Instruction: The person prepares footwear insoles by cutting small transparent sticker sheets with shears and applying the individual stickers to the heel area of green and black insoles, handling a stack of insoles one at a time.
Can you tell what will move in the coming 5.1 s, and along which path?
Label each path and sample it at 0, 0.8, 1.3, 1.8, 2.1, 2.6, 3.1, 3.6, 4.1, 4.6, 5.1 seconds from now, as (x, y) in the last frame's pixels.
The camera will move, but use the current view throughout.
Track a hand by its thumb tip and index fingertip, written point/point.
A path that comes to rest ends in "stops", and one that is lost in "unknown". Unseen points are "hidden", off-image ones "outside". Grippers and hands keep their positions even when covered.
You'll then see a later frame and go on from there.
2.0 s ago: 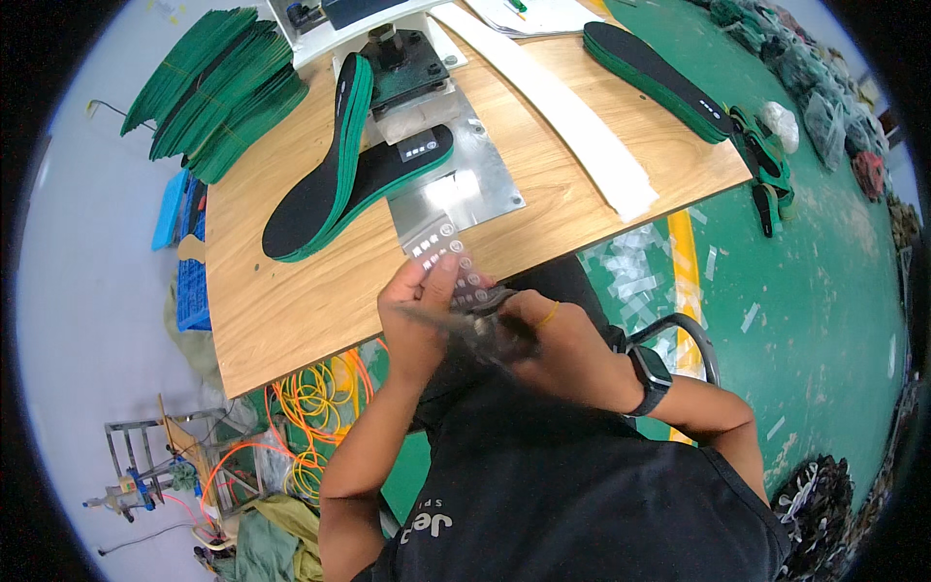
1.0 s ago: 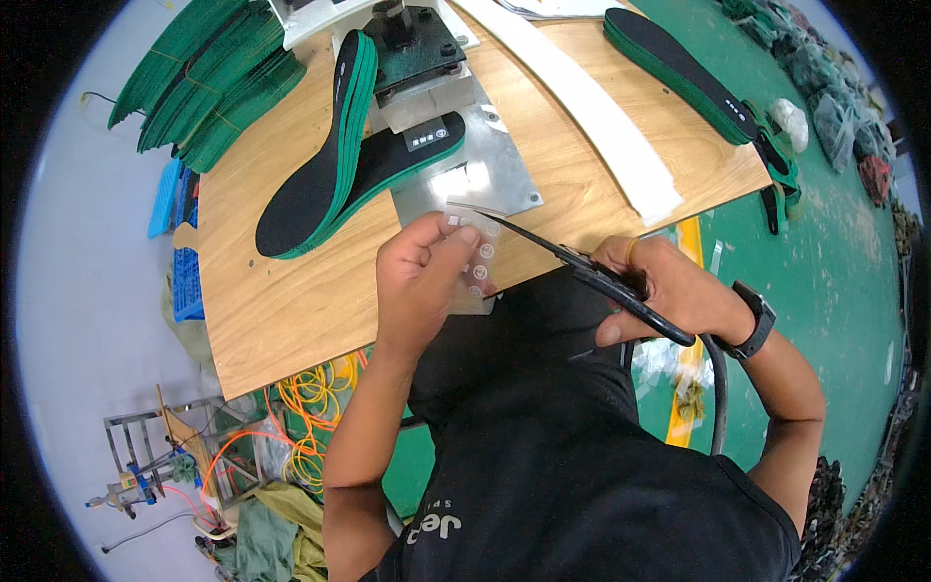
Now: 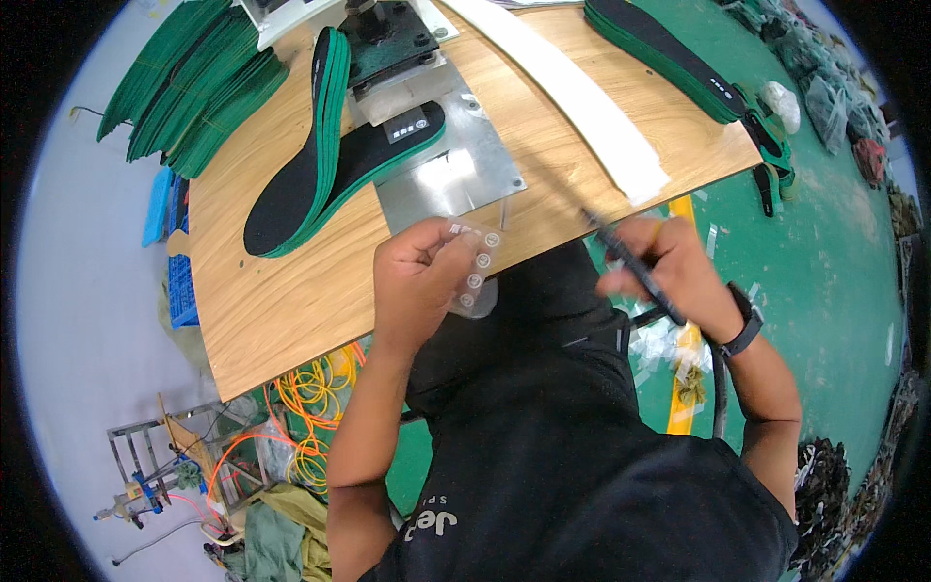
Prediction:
black-handled shears: (611, 240) (641, 83) stops
transparent sticker strip: (476, 272) (569, 285) (496, 255) (426, 348) (425, 227) (442, 198) (438, 199) (443, 198) (443, 199) stops
stack of green and black insoles: (310, 178) (310, 178) (310, 178) (325, 155) (277, 165) (276, 170) (281, 165) (295, 157) (299, 156) (300, 156) (323, 154)
left hand: (467, 234)/(477, 246) (550, 286)/(557, 284) (353, 199)/(297, 116) (336, 172)/(326, 133) (274, 163)/(271, 137) (278, 163)/(275, 149) (291, 156)/(291, 140) (307, 157)/(305, 146) (311, 164)/(306, 144) (313, 161)/(308, 141) (336, 173)/(319, 126)
right hand: (600, 281)/(631, 260) (625, 163)/(637, 123) (516, 263)/(512, 257) (454, 327)/(458, 323) (426, 215)/(439, 241) (431, 149)/(439, 175) (430, 150)/(439, 176) (429, 148)/(440, 176) (432, 154)/(445, 179) stops

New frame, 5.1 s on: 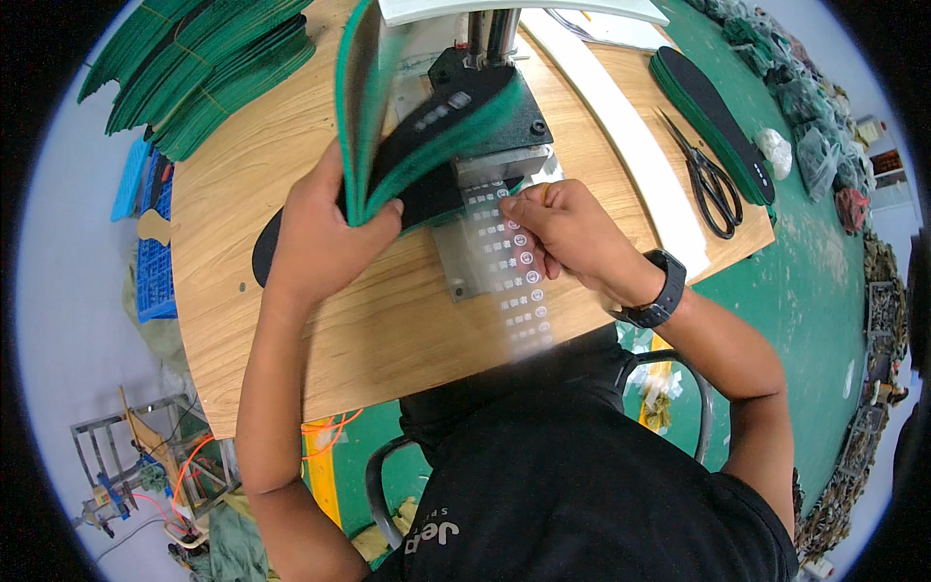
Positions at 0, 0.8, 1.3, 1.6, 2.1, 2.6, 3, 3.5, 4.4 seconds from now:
stack of green and black insoles: (371, 175) (403, 173) (341, 177) (310, 182) (326, 182) (332, 185) (355, 183) (379, 183) (385, 185)
left hand: (391, 207)/(372, 138) (408, 221)/(388, 128) (352, 198)/(346, 145) (324, 188)/(316, 168) (344, 199)/(335, 175) (349, 198)/(337, 166) (370, 206)/(354, 148) (392, 222)/(371, 134) (399, 217)/(387, 137)
right hand: (500, 201)/(516, 238) (508, 217)/(513, 241) (508, 231)/(514, 259) (495, 207)/(510, 235) (499, 213)/(511, 241) (500, 215)/(512, 243) (501, 213)/(516, 243) (498, 213)/(514, 247) (525, 221)/(537, 247)

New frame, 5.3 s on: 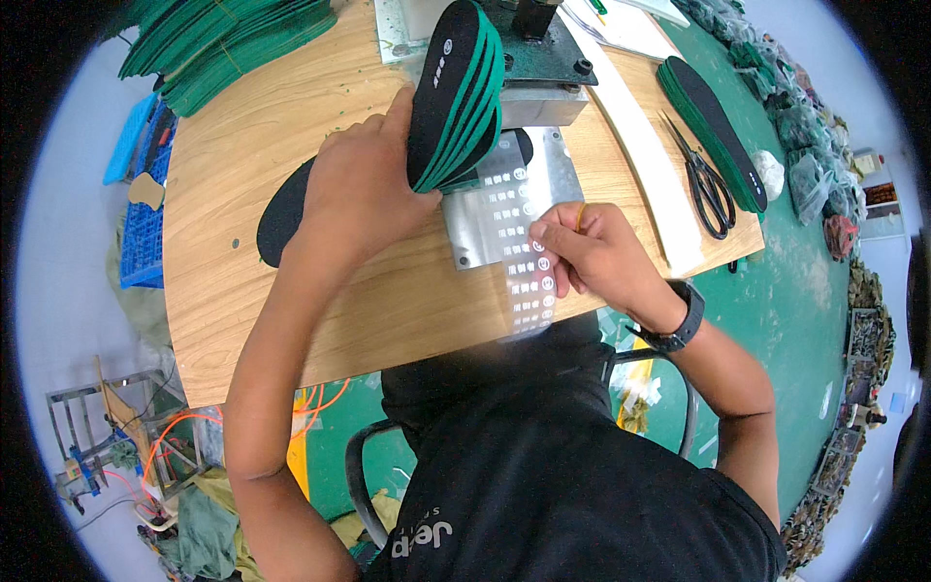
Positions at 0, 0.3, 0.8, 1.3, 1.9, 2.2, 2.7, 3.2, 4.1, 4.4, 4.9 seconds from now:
stack of green and black insoles: (433, 145) (405, 138) (334, 134) (303, 127) (314, 135) (321, 136) (322, 140) (334, 141) (370, 142) (327, 141) (327, 140)
left hand: (423, 187)/(412, 85) (397, 175)/(391, 97) (349, 152)/(340, 122) (313, 135)/(297, 104) (329, 142)/(319, 113) (333, 143)/(321, 117) (340, 144)/(325, 122) (357, 154)/(344, 117) (377, 167)/(369, 113) (343, 158)/(326, 132) (342, 159)/(325, 135)
right hand: (533, 226)/(538, 247) (542, 215)/(545, 242) (514, 198)/(522, 230) (511, 190)/(520, 220) (511, 196)/(520, 225) (513, 196)/(524, 226) (514, 198)/(524, 228) (514, 194)/(525, 226) (533, 207)/(536, 236) (506, 193)/(517, 222) (506, 195)/(516, 225)

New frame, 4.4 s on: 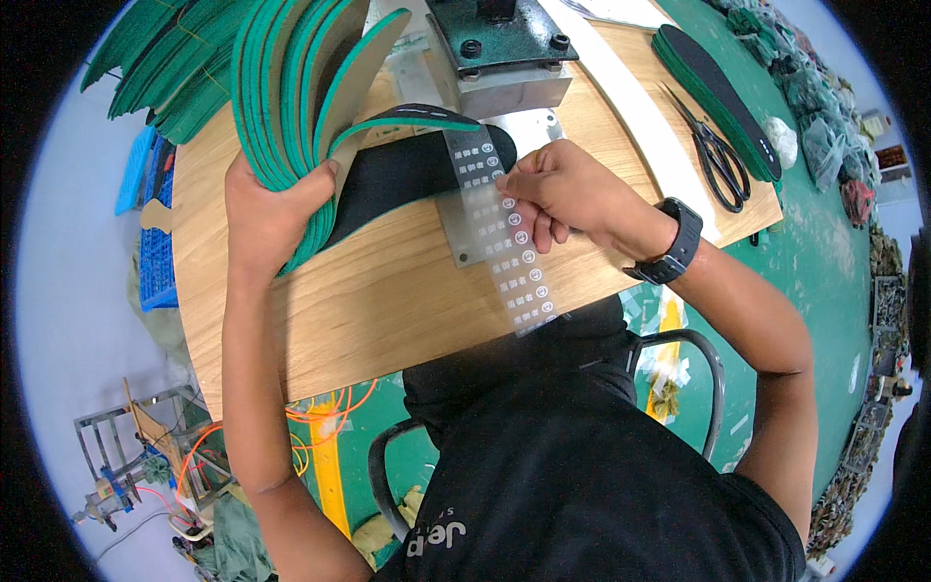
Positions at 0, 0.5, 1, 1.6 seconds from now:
left hand: (330, 168)/(311, 145) (329, 169)/(311, 147) (339, 163)/(323, 140) (346, 161)/(329, 131)

